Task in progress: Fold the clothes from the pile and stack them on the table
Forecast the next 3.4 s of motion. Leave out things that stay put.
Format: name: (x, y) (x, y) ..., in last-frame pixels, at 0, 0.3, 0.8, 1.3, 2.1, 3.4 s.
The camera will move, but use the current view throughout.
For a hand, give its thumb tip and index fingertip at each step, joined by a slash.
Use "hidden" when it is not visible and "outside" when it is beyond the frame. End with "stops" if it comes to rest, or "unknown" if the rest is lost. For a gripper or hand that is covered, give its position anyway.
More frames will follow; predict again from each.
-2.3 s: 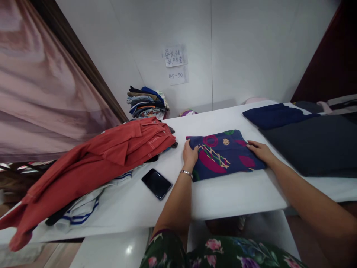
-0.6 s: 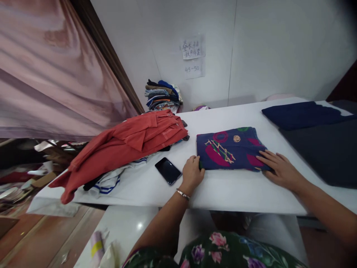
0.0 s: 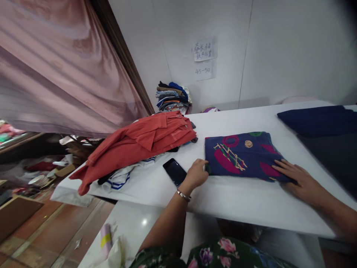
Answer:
navy sweater with magenta pattern: (242, 156) (241, 154) (239, 154) (241, 154) (238, 153) outside
left hand: (205, 171)/(209, 162) (223, 150)/(218, 144) (222, 150)/(213, 144) (221, 149)/(212, 144) (212, 143)/(205, 139) outside/(333, 139)
right hand: (284, 181)/(271, 168) (266, 168)/(260, 158) (258, 162)/(256, 153) (271, 146)/(273, 146) (273, 149)/(266, 137) outside

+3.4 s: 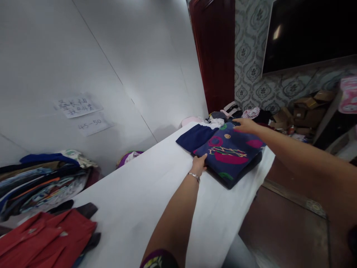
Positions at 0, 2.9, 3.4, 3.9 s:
navy sweater with magenta pattern: (231, 150) (218, 167) stops
left hand: (208, 152)/(204, 155) (197, 211)/(194, 198) outside outside

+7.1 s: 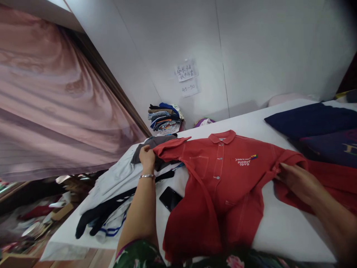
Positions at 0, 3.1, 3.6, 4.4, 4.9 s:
red button-up shirt: (220, 182) (245, 158) (245, 175) stops
left hand: (151, 151)/(151, 146) (191, 106)/(178, 95) (222, 168)/(217, 159) (202, 163)/(200, 158) (205, 165)/(200, 160)
right hand: (280, 166)/(280, 164) (284, 63)/(287, 52) (249, 168)/(245, 162) (251, 166)/(246, 162) (263, 163)/(260, 159)

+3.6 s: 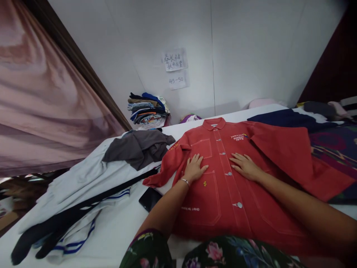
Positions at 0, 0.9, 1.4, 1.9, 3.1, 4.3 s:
left hand: (207, 167)/(203, 158) (188, 161)/(186, 156) (191, 164)/(186, 158) (191, 164)/(187, 159) (237, 196)/(234, 180) (235, 194)/(233, 181)
right hand: (233, 167)/(229, 161) (234, 164)/(230, 161) (245, 161)/(242, 157) unknown

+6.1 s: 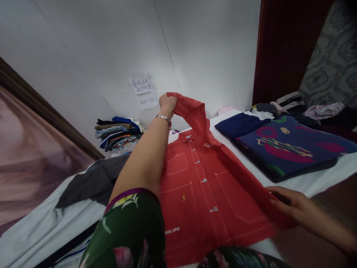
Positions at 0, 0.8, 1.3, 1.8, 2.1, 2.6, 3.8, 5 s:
red button-up shirt: (205, 186) (194, 189) (195, 191) (193, 188) stops
left hand: (176, 101)/(175, 97) (159, 120)/(159, 117) (218, 174)/(220, 171) (224, 201)/(224, 198) (239, 210)/(229, 206) (205, 173)/(195, 166) unknown
right hand: (268, 198)/(261, 193) (213, 198)/(206, 191) (224, 166)/(218, 169) (221, 180)/(217, 166) (224, 185)/(221, 166) (219, 179)/(215, 169) (196, 148)/(199, 144) (221, 211)/(214, 192)

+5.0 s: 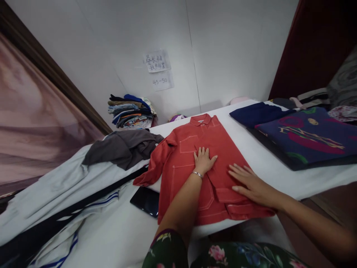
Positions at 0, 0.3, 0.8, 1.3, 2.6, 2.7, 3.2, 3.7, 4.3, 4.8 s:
left hand: (217, 156)/(208, 149) (216, 153)/(209, 146) (221, 158)/(214, 151) (208, 155)/(203, 150) (212, 144)/(205, 140) (212, 144)/(205, 140) (211, 144)/(205, 140) (210, 144)/(205, 140) (226, 158)/(218, 150) (225, 161)/(219, 153)
right hand: (233, 187)/(226, 171) (232, 195)/(225, 177) (226, 187)/(219, 169) (223, 199)/(215, 182) (214, 149)/(216, 141) (214, 150)/(216, 142) (217, 156)/(218, 149) (237, 195)/(231, 178) (237, 196)/(231, 178) (236, 194)/(230, 178)

